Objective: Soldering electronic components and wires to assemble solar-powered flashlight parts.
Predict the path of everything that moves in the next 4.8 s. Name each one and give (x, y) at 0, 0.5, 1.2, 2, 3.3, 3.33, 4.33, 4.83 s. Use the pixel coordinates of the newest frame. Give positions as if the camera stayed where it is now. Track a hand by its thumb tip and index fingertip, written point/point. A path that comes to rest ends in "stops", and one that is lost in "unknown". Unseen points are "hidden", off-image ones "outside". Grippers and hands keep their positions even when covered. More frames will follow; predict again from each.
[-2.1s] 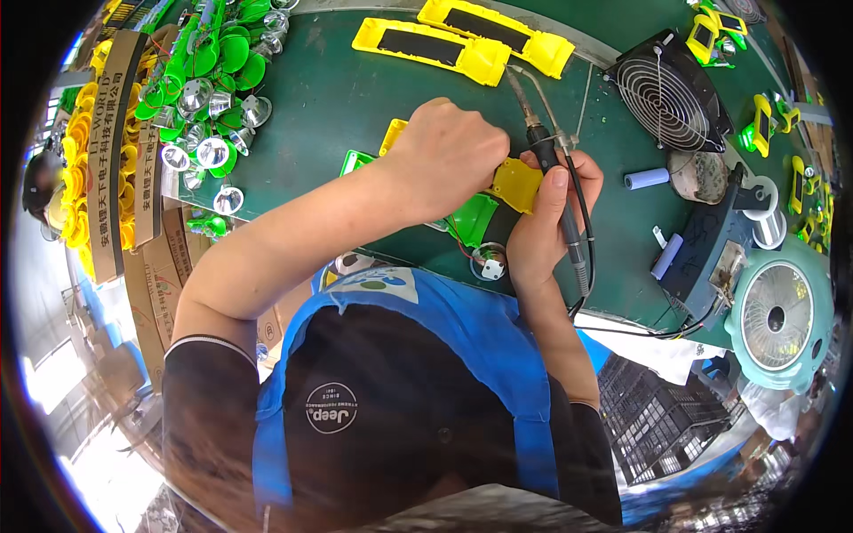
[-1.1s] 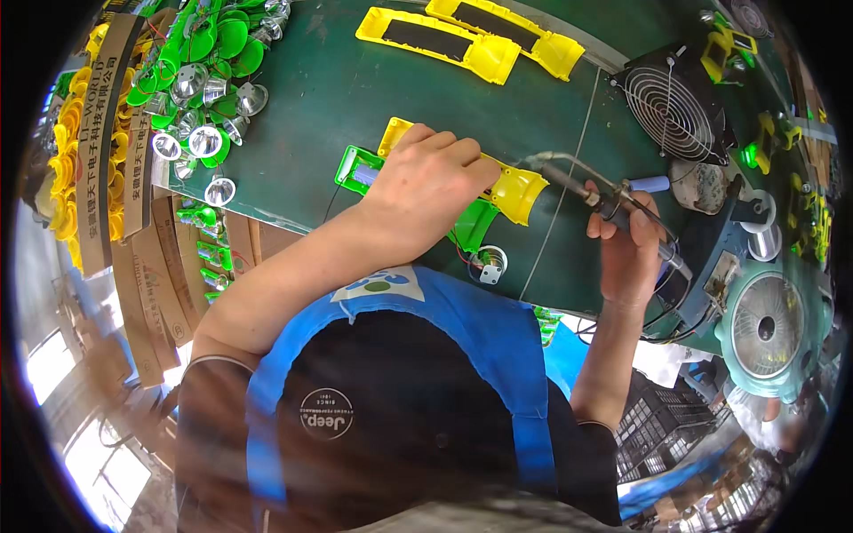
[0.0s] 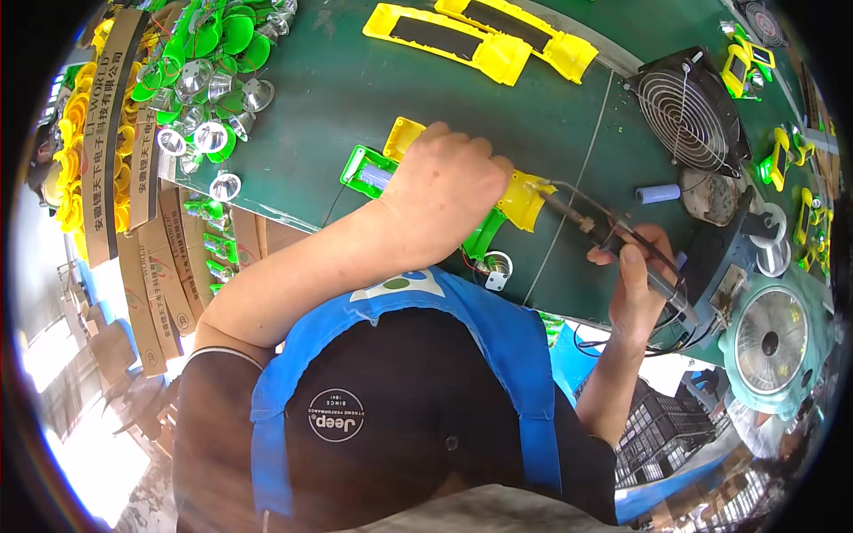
soldering iron: (621, 249) (566, 227) (566, 229) (587, 224) (568, 245) (567, 245) (585, 245) (593, 156)
yellow solar panel shell: (472, 169) (473, 171) (473, 172) (473, 170) (471, 170) (471, 170) (471, 170) (446, 175)
green flashlight body with circuit: (426, 199) (426, 199) (426, 199) (426, 199) (426, 199) (426, 199) (426, 199) (422, 215)
left hand: (470, 188)/(481, 182) (473, 187)/(477, 181) (470, 189)/(479, 183) (477, 193)/(478, 179) (422, 217)/(423, 218) (423, 217)/(423, 217) (429, 215)/(424, 213) (395, 187)/(402, 155)
right hand: (625, 244)/(625, 228) (551, 235)/(575, 211) (546, 234)/(572, 213) (593, 236)/(603, 212) (562, 236)/(563, 219) (561, 236)/(562, 219) (596, 245)/(595, 224) (560, 149)/(598, 124)

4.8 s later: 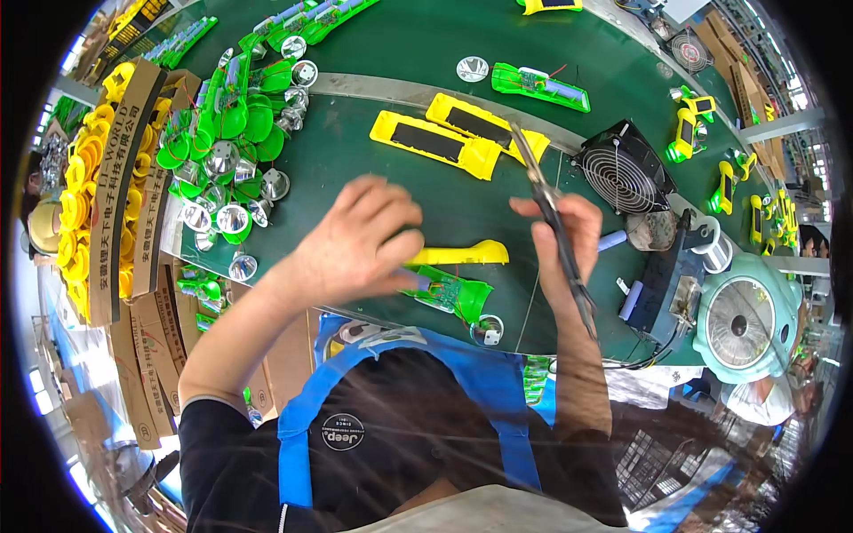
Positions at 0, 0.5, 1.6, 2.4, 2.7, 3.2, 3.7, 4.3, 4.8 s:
soldering iron: (553, 224) (583, 265) (571, 262) (588, 302) (572, 303) (554, 308) (549, 309) (567, 289) (600, 277)
yellow solar panel shell: (446, 255) (412, 272) (529, 46) stops
green flashlight body with circuit: (433, 286) (411, 249) (502, 51) (502, 51) hidden hidden hidden hidden hidden
yellow solar panel shell: (435, 144) (514, 234) (509, 239) (464, 196) stops
green flashlight body with circuit: (540, 87) (540, 87) (484, 125) (459, 241) (417, 266) stops
left hand: (404, 268)/(414, 241) (360, 273)/(374, 235) (458, 146)/(496, 106) (441, 262)/(454, 220) (473, 245)/(477, 228) (458, 249)/(460, 246) (459, 248)/(463, 244) (454, 249)/(461, 244) (490, 270)/(495, 260)
right hand: (529, 224)/(554, 199) (565, 263)/(585, 246) (557, 263)/(574, 247) (606, 314)/(600, 300) (595, 310)/(582, 297) (548, 301)/(555, 295) (538, 310)/(553, 300) (562, 298)/(580, 282) (604, 285)/(610, 267)

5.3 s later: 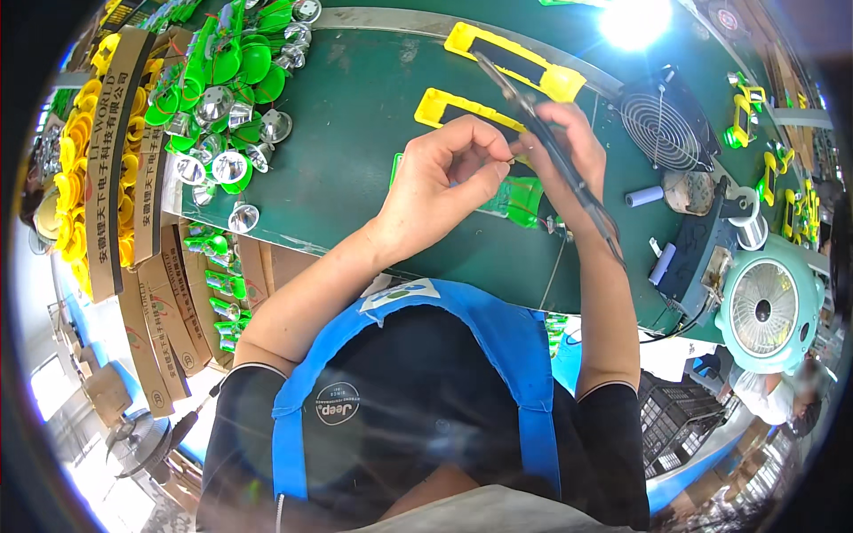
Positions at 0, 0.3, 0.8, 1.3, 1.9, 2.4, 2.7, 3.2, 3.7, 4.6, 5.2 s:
soldering iron: (553, 149) (584, 207) (592, 220) (587, 212) (595, 217) (591, 225) (591, 231) (593, 232) (597, 232) (588, 234) (602, 241)
yellow solar panel shell: (486, 123) (515, 187) (516, 196) (516, 195) (519, 192) (517, 194) (516, 195) (523, 196) stops
left hand: (499, 172)/(499, 165) (468, 163)/(463, 166) (469, 171)/(465, 173) (474, 170)/(468, 172) (473, 165)/(465, 169) (471, 168)/(465, 171) (472, 168)/(463, 171) (475, 169)/(467, 172) (470, 183)/(476, 175) (479, 177)/(476, 176) (478, 176)/(476, 177)
right hand: (529, 143)/(544, 118) (570, 211)/(588, 192) (580, 208)/(577, 203) (574, 209)/(574, 203) (600, 218)/(596, 206) (569, 221)/(572, 209) (578, 229)/(579, 222) (603, 235)/(601, 220) (606, 239)/(605, 221) (577, 222)/(576, 213) (613, 238)/(610, 226)

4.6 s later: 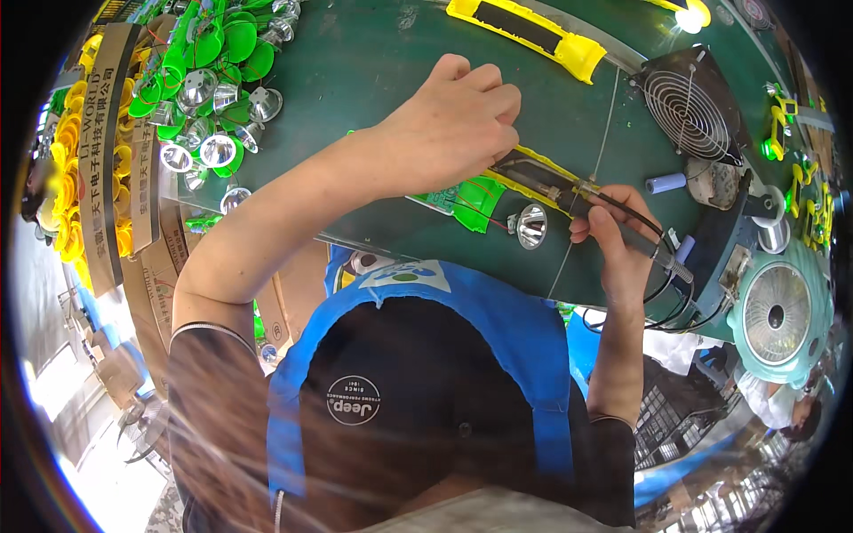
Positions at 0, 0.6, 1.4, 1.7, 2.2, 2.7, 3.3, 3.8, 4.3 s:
soldering iron: (604, 221) (619, 229) (618, 228) (620, 229) (645, 190) (631, 208) (626, 227) (626, 229) (639, 239)
yellow solar panel shell: (536, 179) (536, 177) (538, 179) (538, 178) (542, 176) (512, 171) stops
left hand: (485, 153)/(482, 152) (485, 152)/(482, 153) (481, 150)/(485, 152) (483, 155)/(492, 151) (478, 189)/(486, 186) (515, 187)/(520, 183) (522, 178)/(514, 179) stops
right hand: (592, 208)/(592, 197) (631, 228)/(628, 213) (633, 244)/(632, 223) (637, 242)/(635, 222) (656, 203)/(658, 185) (652, 222)/(638, 195) (629, 221)/(626, 211) (622, 223)/(624, 212) (638, 232)/(636, 220)

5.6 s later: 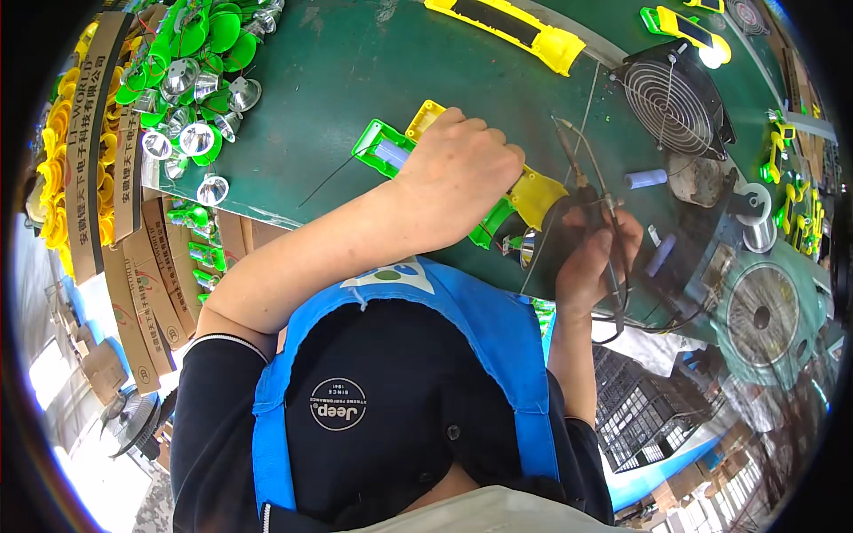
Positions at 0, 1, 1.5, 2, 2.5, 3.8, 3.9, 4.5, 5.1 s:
soldering iron: (596, 220) (615, 240) (577, 235) (564, 234) (583, 242) (616, 196) (601, 196) (594, 197) (574, 151)
yellow solar panel shell: (489, 163) (490, 156) (490, 156) (490, 156) (490, 156) outside outside outside outside
yellow solar panel shell: (507, 25) (507, 25) (507, 25) (507, 25) (507, 25) (544, 132) (533, 134) (529, 133) (507, 101)
green flashlight body with circuit: (435, 184) (435, 184) (435, 184) (435, 184) (435, 184) (448, 22) outside (630, 19) (630, 19)
green flashlight body with circuit: hidden hidden hidden hidden hidden outside outside outside (375, 122)
left hand: (497, 173)/(491, 171) (407, 201)/(415, 188) (436, 199)/(436, 200) (440, 197)/(433, 199) (438, 194)/(433, 199) (393, 53)/outside outside outside (398, 148)/(398, 83)
right hand: (604, 233)/(610, 213) (636, 253)/(623, 228) (581, 226)/(575, 212) (564, 231)/(563, 213) (593, 243)/(587, 219) (600, 191)/(625, 180) (588, 191)/(608, 178) (575, 183)/(602, 170) (557, 144)/(574, 121)

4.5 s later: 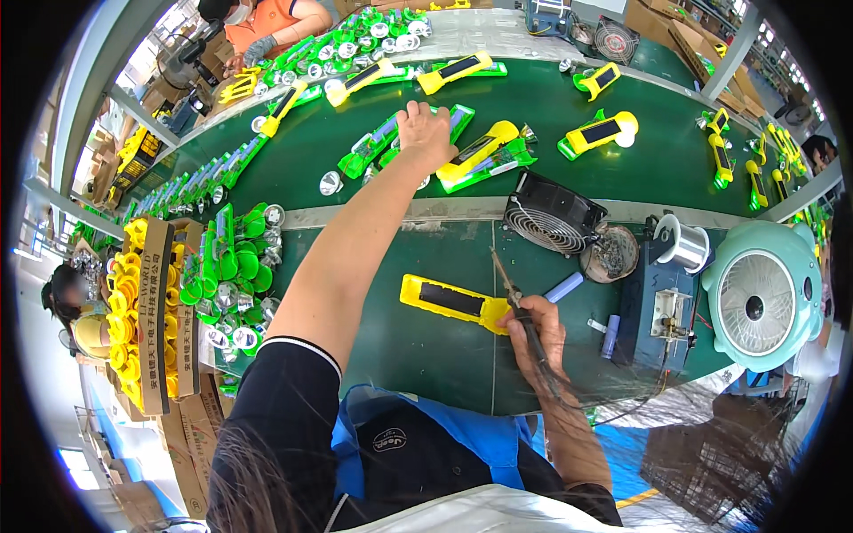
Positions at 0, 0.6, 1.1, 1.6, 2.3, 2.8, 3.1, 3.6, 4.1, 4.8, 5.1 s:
soldering iron: (525, 324) (491, 300) (541, 349) (521, 339) (497, 354) (499, 353) (500, 343) (501, 317) (515, 295) (508, 308) (510, 311)
yellow solar panel shell: (457, 301) (433, 286) (436, 282) (436, 282) (436, 282) (436, 282) (436, 282) (436, 282) (436, 282) (447, 302) (454, 304)
green flashlight body with circuit: (407, 143) (357, 324) (404, 324) stops
left hand: (449, 151)/(438, 121) (373, 338)/(365, 294) (395, 341)/(399, 332) (414, 346)/(411, 339) (405, 325)/(404, 319) (405, 324)/(404, 318) (406, 325)/(404, 320) (406, 323)/(404, 318) (452, 320)/(449, 310) (404, 287)/(402, 285) (415, 290)/(410, 289)
right hand: (507, 321)/(523, 301) (479, 301)/(483, 279) (551, 363)/(557, 343) (535, 341)/(532, 332) (492, 349)/(501, 342) (493, 352)/(503, 342) (500, 347)/(512, 332) (494, 326)/(513, 305) (514, 308)/(531, 288) (503, 310)/(509, 296) (502, 300)/(504, 299)

